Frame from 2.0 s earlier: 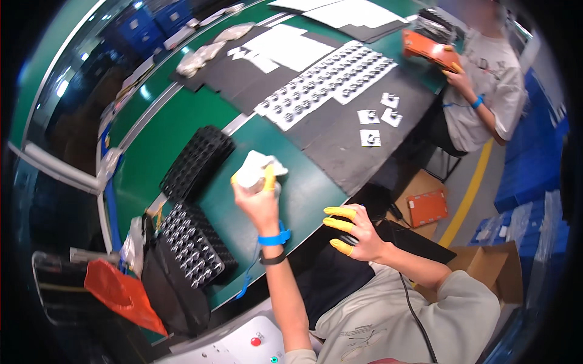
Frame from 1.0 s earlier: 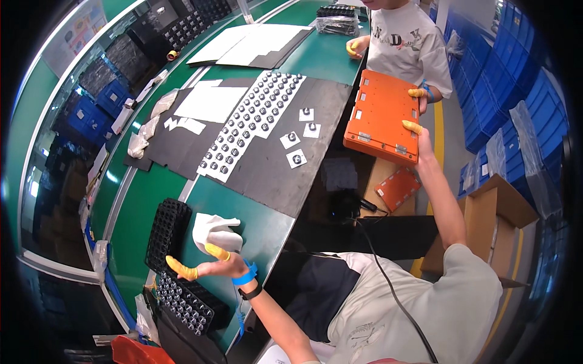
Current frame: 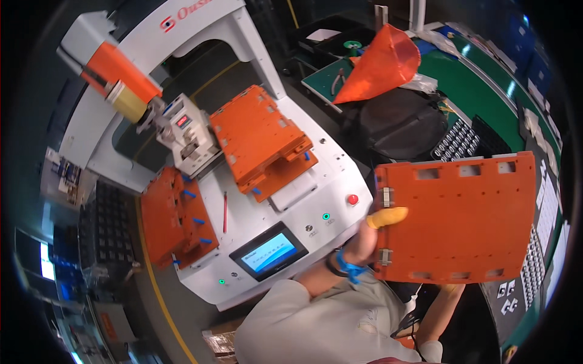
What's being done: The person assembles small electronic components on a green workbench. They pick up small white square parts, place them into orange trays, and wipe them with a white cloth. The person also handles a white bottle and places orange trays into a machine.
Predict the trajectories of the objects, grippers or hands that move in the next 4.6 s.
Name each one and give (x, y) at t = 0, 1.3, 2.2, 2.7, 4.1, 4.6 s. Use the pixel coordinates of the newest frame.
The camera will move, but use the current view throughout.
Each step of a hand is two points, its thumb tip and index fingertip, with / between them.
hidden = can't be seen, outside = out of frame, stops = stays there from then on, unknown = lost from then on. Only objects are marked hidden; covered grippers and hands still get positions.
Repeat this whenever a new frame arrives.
orange hinged tray: (455, 218) (245, 252) (235, 233) (168, 231) (158, 214) (160, 215)
orange hinged tray: (162, 217) (163, 214) (157, 219) (124, 309) (127, 313) (129, 318)
left hand: (398, 213)/(414, 196) (176, 247)/(188, 254) (144, 244)/(142, 232) (156, 348)/(145, 339) (154, 347)/(142, 339) (157, 351)/(144, 342)
right hand: (469, 261)/(464, 236) (314, 262)/(288, 238) (276, 226)/(259, 209) (169, 219)/(166, 216) (159, 232)/(159, 249) (161, 234)/(161, 249)

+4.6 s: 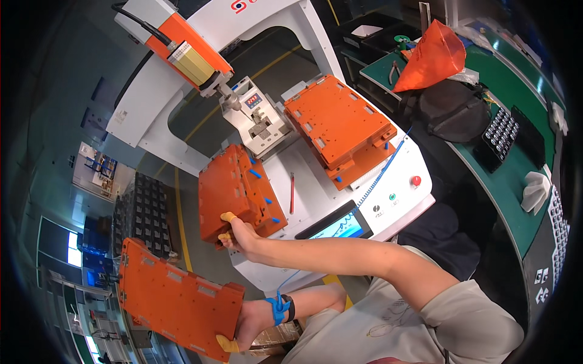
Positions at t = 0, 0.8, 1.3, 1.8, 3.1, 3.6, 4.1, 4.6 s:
orange hinged tray: (179, 300) (184, 274) (335, 160) (493, 161) (520, 242) (458, 359) (440, 343) (426, 345)
left hand: (209, 339)/(191, 329) (212, 337)/(190, 325) (402, 241)/(353, 188) (302, 254)/(269, 260) (443, 233)/(446, 227) (444, 231)/(448, 229) (438, 235)/(441, 232) (444, 236)/(444, 237)
right hand: (223, 214)/(220, 230) (214, 230)/(216, 245) (385, 235)/(360, 207) (502, 203)/(496, 184) (499, 287)/(509, 274) (455, 361)/(453, 361) (436, 344)/(434, 346) (423, 348)/(420, 353)

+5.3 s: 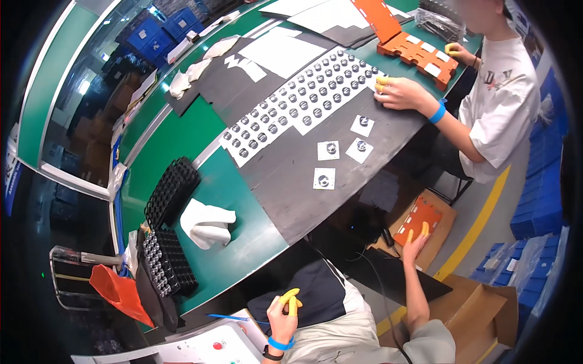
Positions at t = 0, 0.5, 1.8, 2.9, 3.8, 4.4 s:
orange hinged tray: (417, 225) (402, 236) stops
white cloth: (207, 224) (207, 224) (207, 224) (218, 215) stops
white square part with round lens: (324, 178) (324, 178) (247, 253) (308, 183) stops
left hand: (294, 298)/(296, 293) (297, 249)/(291, 232) (238, 271)/(248, 258) (213, 205)/(205, 195) (212, 204)/(207, 199) (213, 206)/(209, 200)
right hand: (413, 230)/(425, 223) (354, 251)/(353, 237) (248, 266)/(242, 251) (303, 194)/(305, 183) stops

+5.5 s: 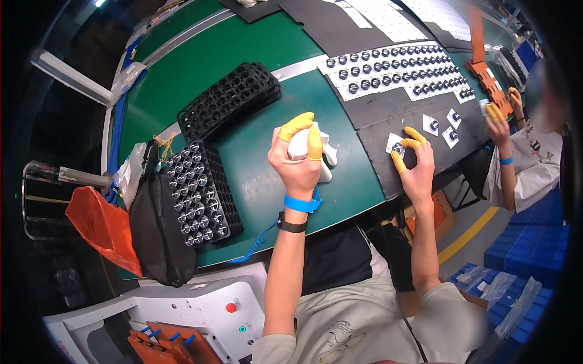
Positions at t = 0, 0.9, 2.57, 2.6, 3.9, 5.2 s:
white square part with round lens: (395, 146) (396, 136) (298, 134) (299, 135) (335, 138) (249, 207)
left hand: (312, 129)/(308, 119) (319, 143)/(280, 118) (317, 147)/(297, 127) (317, 147)/(297, 127) (299, 165)/(259, 132) (236, 215)/(246, 208)
right hand: (396, 155)/(405, 145) (392, 147)/(406, 127) (332, 145)/(309, 127) (335, 143)/(311, 126) (352, 144)/(337, 136) (338, 128)/(334, 116)

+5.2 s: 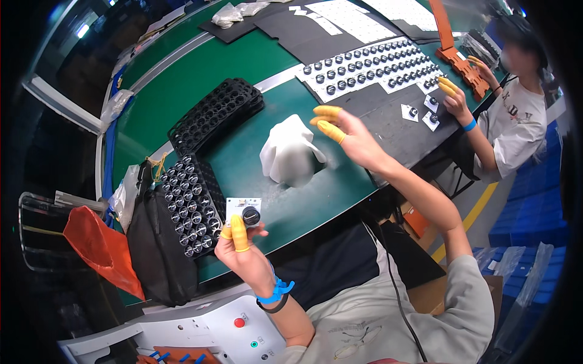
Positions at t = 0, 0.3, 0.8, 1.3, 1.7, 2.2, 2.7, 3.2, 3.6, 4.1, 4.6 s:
white cloth: (291, 150) (287, 150) (297, 135) (293, 214) (306, 206) (332, 198) (345, 186) (342, 199) (337, 201) (368, 162) (367, 161)
white square part with round lens: (244, 212) (250, 211) (261, 211) (274, 217) (278, 217) (303, 202) (326, 197) (321, 204) (320, 198) (326, 193) (343, 181)
left hand: (232, 220)/(241, 213) (238, 217)/(247, 211) (254, 217)/(254, 207) (279, 228)/(276, 216) (290, 234)/(285, 214) (303, 216)/(304, 196) (334, 209)/(320, 192) (328, 219)/(312, 204) (331, 212)/(315, 193) (325, 205)/(313, 188) (342, 190)/(329, 174)
right hand: (319, 128)/(315, 118) (307, 145)/(305, 135) (326, 127)/(318, 115) (314, 235)/(304, 231) (317, 238)/(312, 229) (348, 217)/(339, 207) (339, 202)/(344, 188) (345, 214)/(347, 209) (339, 212)/(341, 206) (374, 155)/(371, 145) (378, 157)/(387, 139)

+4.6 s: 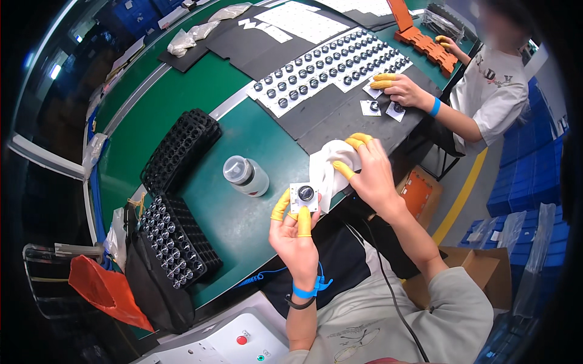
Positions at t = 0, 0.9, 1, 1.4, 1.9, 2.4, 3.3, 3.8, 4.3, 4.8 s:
white square part with round lens: (304, 197) (335, 95) (334, 93) (335, 88) stops
white square part with round lens: (371, 108) hidden hidden hidden (370, 107) (327, 179) (317, 236) (297, 255) (290, 257) (281, 260)
white square part with round lens: hidden hidden hidden hidden hidden hidden (364, 89) (364, 89) (365, 111) (365, 114)
left hand: (305, 206)/(291, 191) (318, 203)/(310, 186) (317, 203)/(311, 187) (317, 205)/(312, 189) (315, 210)/(311, 195) (319, 216)/(310, 192) (314, 250)/(300, 210) (297, 262)/(285, 228) (285, 249)/(286, 227) (267, 252)/(275, 233)
right hand: (343, 162)/(350, 142) (339, 94)/(344, 87) (339, 92)/(344, 85) (342, 85)/(346, 78) (377, 107)/(380, 99) (339, 187)/(334, 166) (358, 65)/(360, 61) (368, 79)/(371, 72) (376, 111)/(380, 97) (376, 95)/(381, 82)

